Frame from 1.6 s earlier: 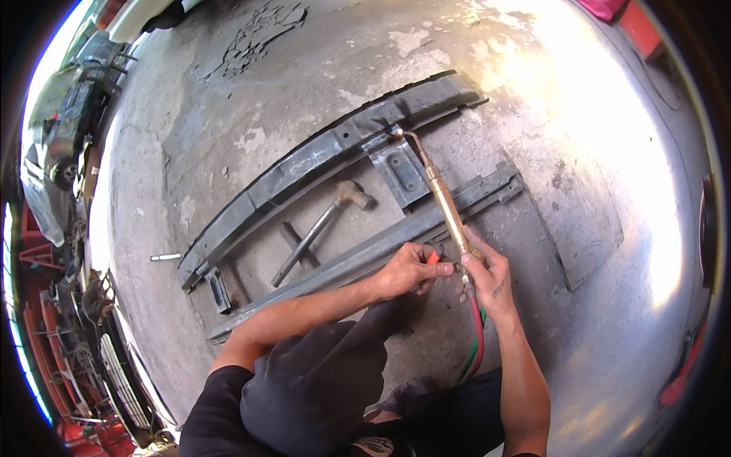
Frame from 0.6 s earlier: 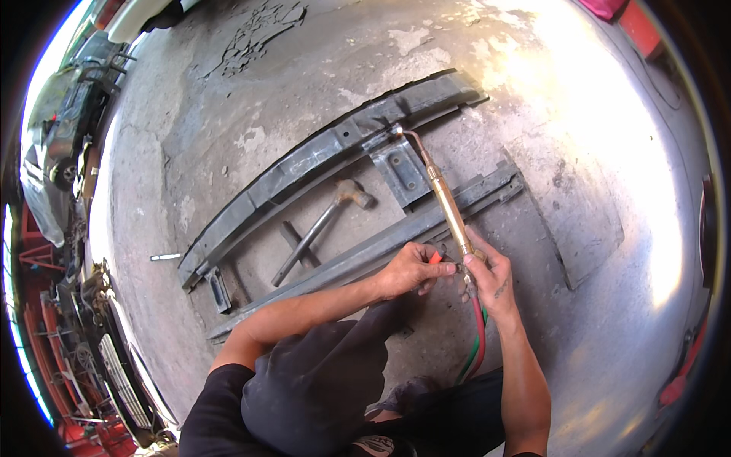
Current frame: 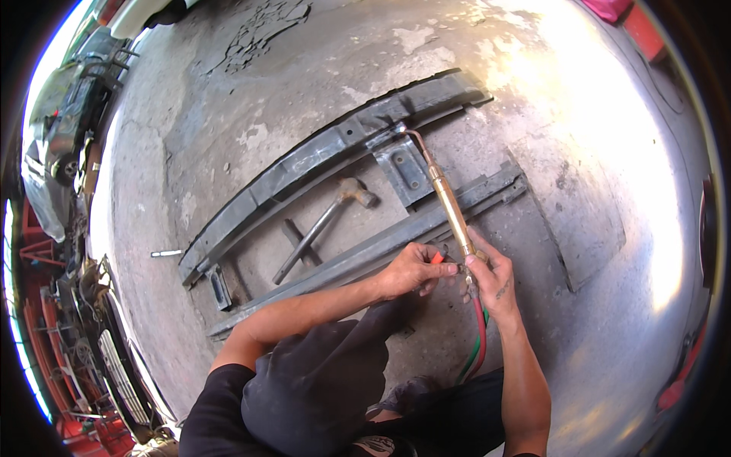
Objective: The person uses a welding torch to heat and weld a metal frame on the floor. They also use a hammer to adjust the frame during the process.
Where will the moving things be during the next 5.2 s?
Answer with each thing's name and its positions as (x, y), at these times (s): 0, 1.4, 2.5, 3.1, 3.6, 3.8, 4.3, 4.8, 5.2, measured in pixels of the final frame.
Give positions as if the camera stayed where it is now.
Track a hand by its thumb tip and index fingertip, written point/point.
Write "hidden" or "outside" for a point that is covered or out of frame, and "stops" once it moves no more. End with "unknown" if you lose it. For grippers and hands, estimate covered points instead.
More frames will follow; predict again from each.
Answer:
yellow-handled hammer: hidden hidden hidden hidden hidden (234, 391) (251, 380) (243, 379) (197, 357)
red lighter: (437, 259) (344, 238) stops
left hand: (458, 268)/(445, 276) (340, 221)/(337, 208) (323, 236)/(316, 227) (323, 233)/(316, 222) (317, 244)/(307, 228) (300, 306)/(292, 292) (279, 384)/(271, 380) (251, 371)/(249, 372) (182, 385)/(185, 375)

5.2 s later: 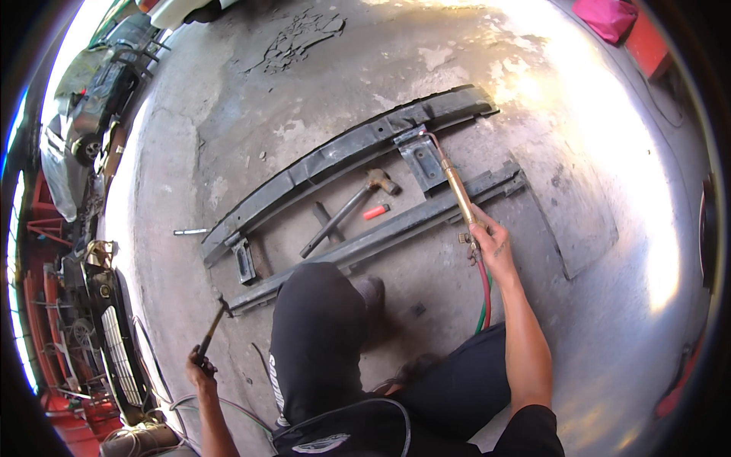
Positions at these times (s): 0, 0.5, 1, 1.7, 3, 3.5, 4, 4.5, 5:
yellow-handled hammer: (212, 328) (320, 204) (376, 213) (369, 192) (416, 120) (415, 121) (415, 122) (415, 124) (422, 135)
left hand: (192, 354)/(197, 345) (281, 243)/(288, 231) (339, 241)/(340, 227) (347, 227)/(346, 218) (391, 155)/(389, 136) (387, 159)/(388, 137) (388, 158)/(387, 140) (388, 157)/(386, 142) (395, 164)/(396, 149)

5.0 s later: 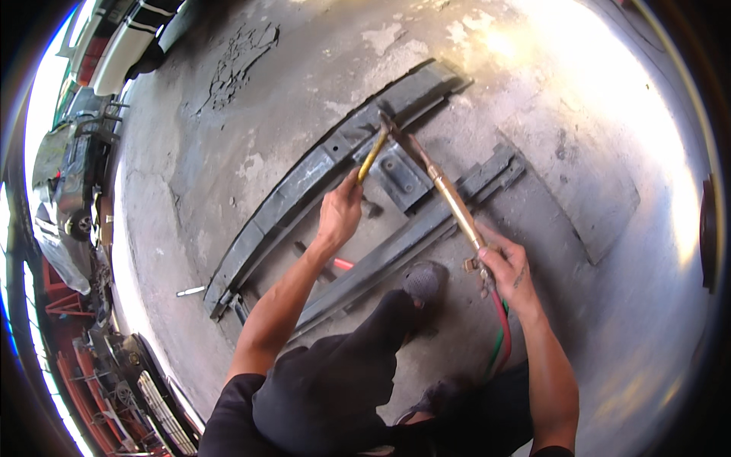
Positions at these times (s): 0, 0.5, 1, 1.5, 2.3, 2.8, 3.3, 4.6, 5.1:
brass welding torch: (453, 202) (454, 204) (455, 205) (446, 205) (435, 211) (431, 214) (425, 216) (420, 217) (419, 218)
yellow-handled hammer: (373, 153) (357, 135) (328, 102) (339, 140) (338, 170) (333, 173) (324, 180) (357, 226) (354, 227)
left hand: (359, 187)/(356, 167) (340, 175)/(336, 155) (324, 154)/(317, 133) (329, 175)/(324, 164) (327, 204)/(326, 201) (324, 206)/(322, 202) (326, 214)/(329, 215) (373, 259)/(370, 255) (369, 258)/(367, 258)
right hand: (483, 249)/(477, 225) (484, 257)/(477, 231) (485, 257)/(480, 231) (478, 255)/(471, 229) (465, 259)/(459, 233) (463, 262)/(456, 235) (458, 267)/(451, 237) (455, 276)/(451, 239) (455, 276)/(449, 240)

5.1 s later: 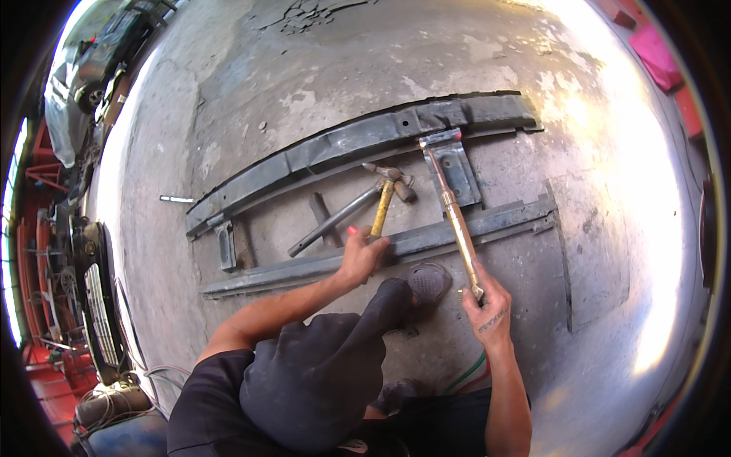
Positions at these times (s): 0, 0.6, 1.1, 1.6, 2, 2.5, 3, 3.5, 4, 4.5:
brass welding torch: (458, 225) (459, 223) (457, 224) (457, 224) (455, 224) (454, 224) (464, 225) (464, 224) (469, 225) (472, 222)

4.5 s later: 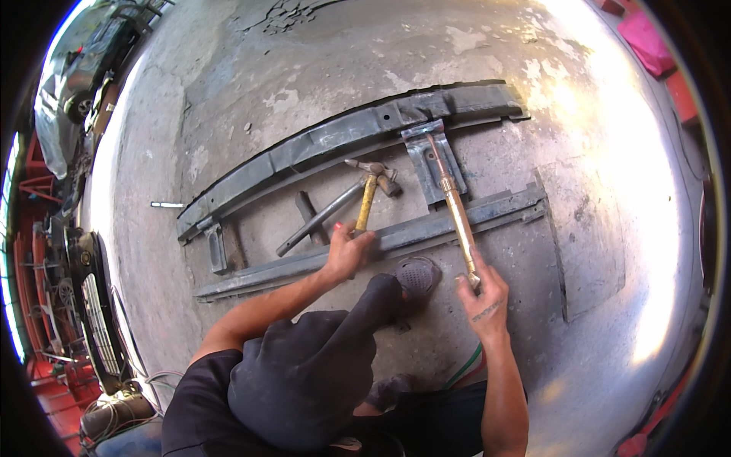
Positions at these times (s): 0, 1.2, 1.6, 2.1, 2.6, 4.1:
brass welding torch: (458, 214) (451, 215) (463, 213) (455, 214) (447, 214) (443, 222)
yellow-handled hammer: (368, 199) (368, 199) (366, 199) (367, 199) (368, 171) (372, 139)
left hand: (373, 233)/(368, 236) (374, 233)/(368, 236) (372, 232)/(368, 235) (373, 232)/(367, 236) (361, 207)/(360, 207) (359, 173)/(353, 164)
right hand: (464, 280)/(474, 246) (461, 281)/(470, 246) (467, 278)/(478, 245) (462, 280)/(473, 245) (459, 281)/(468, 247) (458, 293)/(464, 260)

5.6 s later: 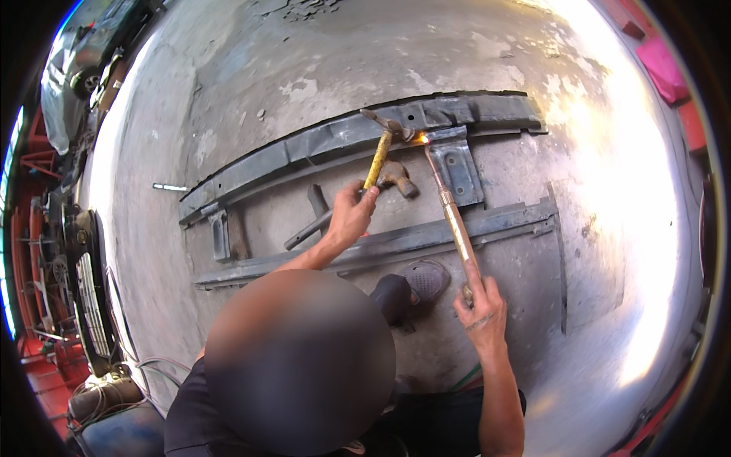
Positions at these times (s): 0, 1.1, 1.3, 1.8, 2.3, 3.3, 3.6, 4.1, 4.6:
yellow-handled hammer: (379, 158) (378, 162) (376, 162) (376, 162) (379, 159) (396, 153) (396, 150) (402, 119) (402, 116)
left hand: (376, 188)/(374, 194) (373, 193)/(372, 199) (372, 193)/(370, 200) (372, 195)/(369, 199) (369, 189)/(371, 198) (380, 185)/(376, 180) (382, 181)/(377, 174) (385, 159)/(382, 147) (381, 155)/(376, 142)

